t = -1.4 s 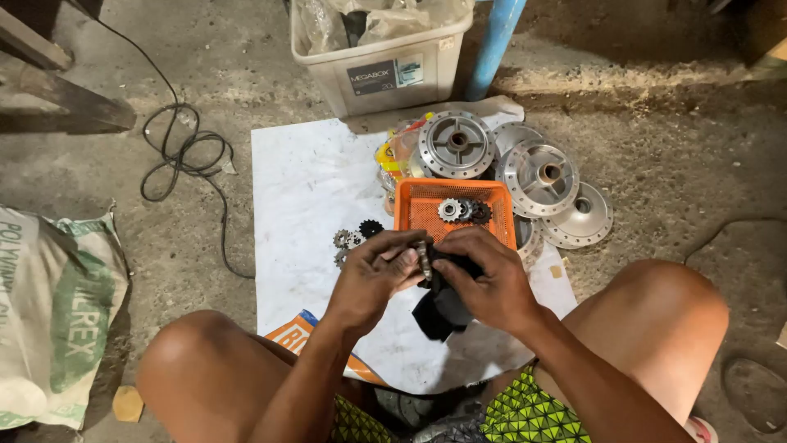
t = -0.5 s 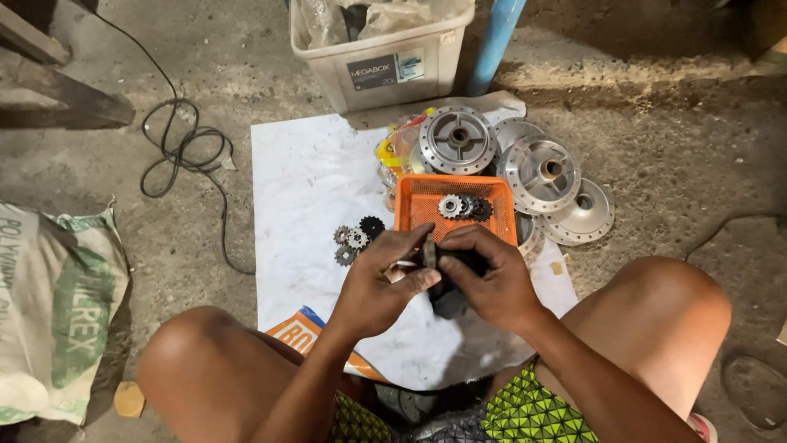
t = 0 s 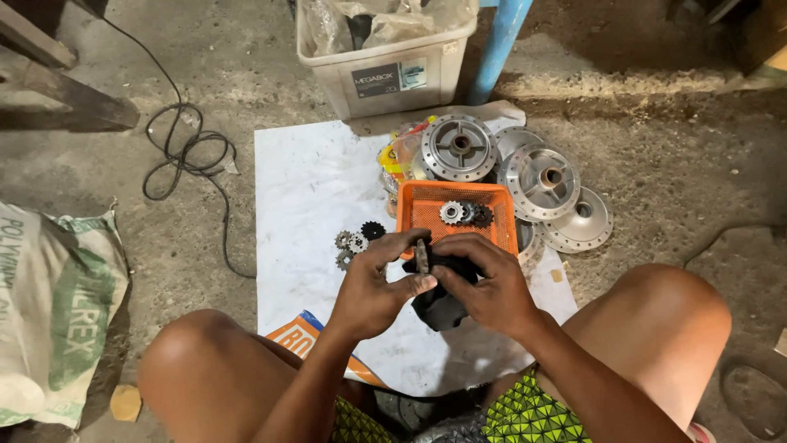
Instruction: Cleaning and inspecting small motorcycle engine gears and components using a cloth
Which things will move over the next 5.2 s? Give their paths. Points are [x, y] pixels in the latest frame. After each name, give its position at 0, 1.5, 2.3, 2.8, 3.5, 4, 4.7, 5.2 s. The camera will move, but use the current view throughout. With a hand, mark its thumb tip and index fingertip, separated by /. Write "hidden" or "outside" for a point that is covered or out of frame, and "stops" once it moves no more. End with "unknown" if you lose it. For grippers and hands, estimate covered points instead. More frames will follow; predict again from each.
small metal gear: [422, 256] [427, 265] [418, 250] [438, 263] [428, 258] [419, 251] [430, 251] [440, 266]
black cloth: [443, 298] [429, 304] [449, 275] [450, 315] [451, 293] [449, 275] [452, 286] [449, 333]
left hand: [436, 281]/[430, 229] [430, 285]/[435, 248] [424, 267]/[423, 234] [453, 286]/[445, 234] [447, 281]/[433, 228] [422, 252]/[422, 227] [441, 275]/[422, 229] [446, 287]/[447, 238]
right hand: [439, 269]/[436, 250] [437, 280]/[419, 241] [439, 272]/[432, 249] [448, 265]/[436, 256] [438, 268]/[432, 254] [440, 270]/[437, 242] [444, 259]/[437, 241] [457, 258]/[437, 250]

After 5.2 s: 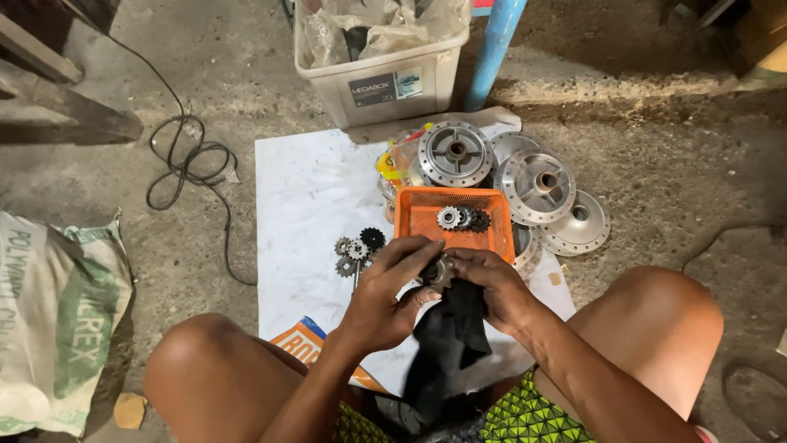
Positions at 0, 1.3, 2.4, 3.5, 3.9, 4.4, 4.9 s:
small metal gear: [438, 272] [400, 267] [328, 245] [323, 235] [403, 303] [369, 250] [324, 232]
black cloth: [448, 338] [461, 271] [454, 288] [437, 263] [477, 233] [519, 248] [478, 254]
left hand: [443, 291]/[443, 244] [426, 266]/[422, 235] [366, 231]/[362, 248] [356, 220]/[358, 238] [444, 312]/[442, 306] [393, 235]/[392, 228] [347, 211]/[356, 218]
right hand: [454, 265]/[435, 257] [479, 239]/[467, 221] [497, 243]/[486, 243] [505, 246]/[495, 206] [529, 218]/[522, 199] [520, 212]/[512, 199] [539, 203]/[506, 204]

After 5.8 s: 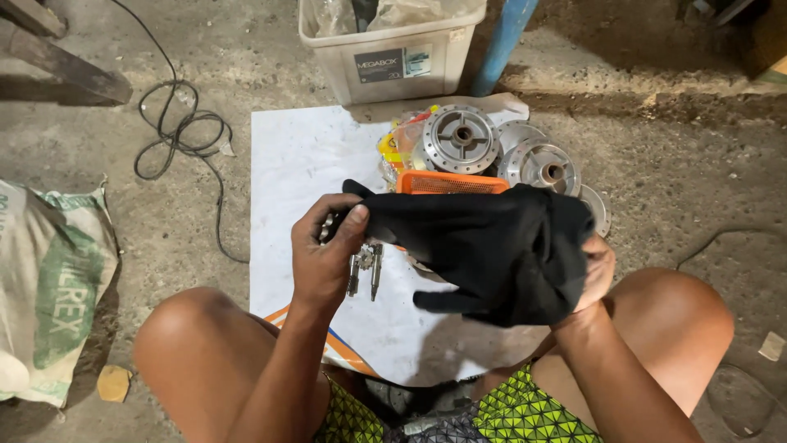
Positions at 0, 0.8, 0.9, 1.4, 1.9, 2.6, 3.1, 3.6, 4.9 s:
small metal gear: [327, 224] [360, 223] [364, 223] [381, 222] [416, 235] [431, 246] [420, 236] [427, 232] [434, 252]
black cloth: [486, 252] [455, 293] [434, 299] [495, 273] [481, 259] [446, 275] [447, 261] [457, 261] [449, 277]
left hand: [362, 208]/[365, 204] [387, 210]/[400, 213] [390, 209]/[408, 210] [393, 236]/[383, 209] [415, 238]/[415, 209] [430, 247]/[441, 236] [427, 245]/[432, 232] [429, 237]/[435, 229] [437, 256]/[435, 245]
right hand: [557, 206]/[510, 204] [514, 272]/[491, 267] [496, 279]/[477, 274] [462, 232]/[448, 223] [446, 243]/[441, 231] [459, 246]/[452, 232] [449, 242]/[447, 234] [468, 245]/[472, 215] [448, 252]/[446, 248]

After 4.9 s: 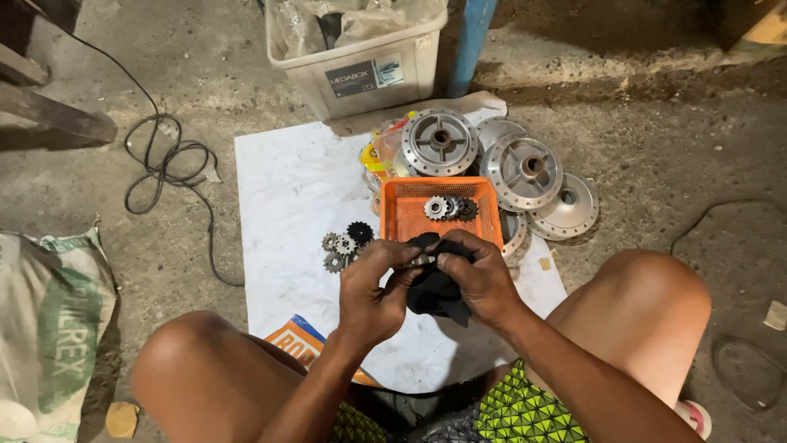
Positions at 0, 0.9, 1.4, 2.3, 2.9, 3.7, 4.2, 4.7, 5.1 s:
small metal gear: [417, 261] [413, 262] [413, 259] [418, 261] [420, 262] [414, 258] [411, 255] [403, 247] [412, 257]
black cloth: [437, 283] [433, 279] [432, 278] [433, 276] [435, 277] [437, 281] [437, 283] [444, 260] [436, 280]
left hand: [420, 264]/[416, 254] [417, 259]/[419, 252] [416, 256]/[420, 252] [413, 257]/[425, 254] [416, 259]/[426, 255] [425, 261]/[418, 248] [420, 260]/[413, 247] [416, 251]/[417, 235] [425, 262]/[420, 247]
right hand: [434, 259]/[431, 255] [427, 257]/[424, 252] [424, 253]/[425, 262] [425, 257]/[426, 257] [430, 256]/[429, 260] [434, 254]/[433, 243] [429, 252]/[429, 251] [472, 227]/[451, 227] [432, 257]/[423, 239]

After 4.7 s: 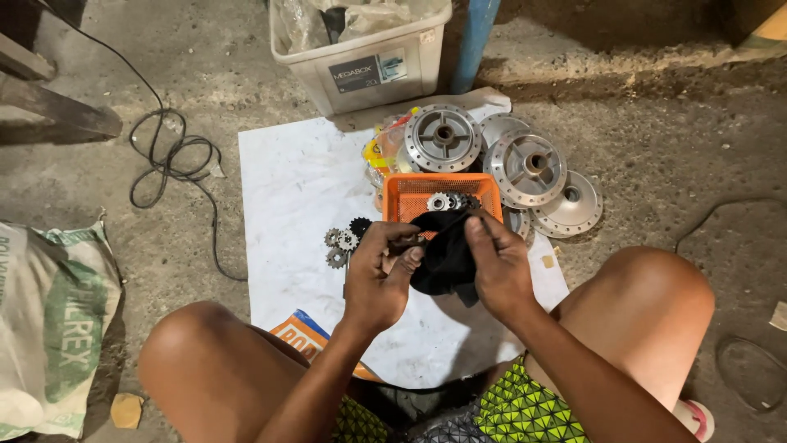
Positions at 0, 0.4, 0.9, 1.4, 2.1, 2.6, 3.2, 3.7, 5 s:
small metal gear: [405, 244] [414, 253] [412, 250] [413, 252] [407, 260] [411, 259] [416, 258] [410, 258] [405, 248]
black cloth: [445, 256] [437, 277] [433, 275] [442, 268] [437, 275] [437, 279] [441, 280] [431, 277] [435, 267]
left hand: [418, 247]/[418, 231] [427, 258]/[421, 243] [420, 261]/[416, 247] [426, 255]/[422, 243] [416, 263]/[416, 251] [413, 262]/[428, 263] [417, 263]/[424, 246] [412, 258]/[419, 250] [413, 252]/[413, 237]
right hand: [474, 223]/[452, 224] [434, 253]/[424, 235] [432, 244]/[424, 242] [456, 230]/[438, 226] [432, 255]/[418, 246] [423, 254]/[423, 272] [446, 235]/[442, 264] [425, 257]/[417, 245] [458, 233]/[436, 228]

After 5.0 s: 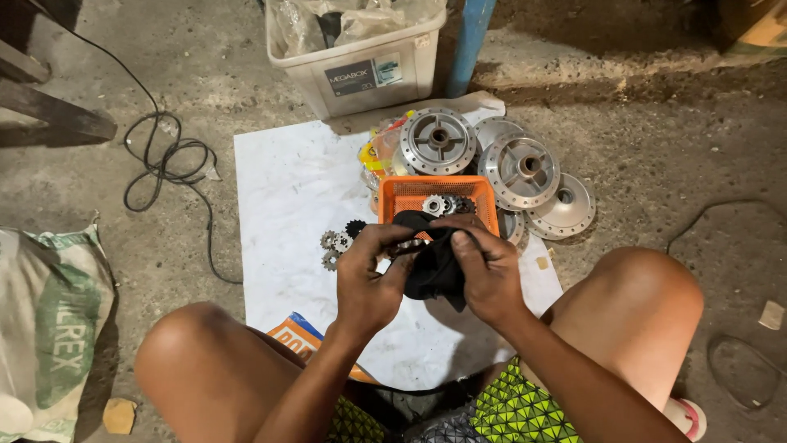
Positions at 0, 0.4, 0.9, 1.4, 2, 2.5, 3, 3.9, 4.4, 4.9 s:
small metal gear: [405, 246] [407, 247] [409, 249] [411, 251] hidden hidden [412, 248] [404, 263] [405, 249] [412, 256]
left hand: [412, 251]/[412, 235] [410, 256]/[421, 257] [409, 262]/[420, 262] [415, 256]/[420, 240] [412, 261]/[422, 257] [409, 258]/[425, 258] [415, 256]/[416, 238] [411, 260]/[420, 251] [416, 252]/[412, 240] [418, 252]/[422, 250]
right hand: [457, 232]/[435, 226] [430, 251]/[419, 240] [431, 253]/[419, 244] [436, 240]/[422, 231] [429, 252]/[419, 242] [429, 254]/[419, 246] [450, 235]/[436, 226] [433, 256]/[425, 244] [462, 233]/[450, 223] [432, 250]/[425, 234]

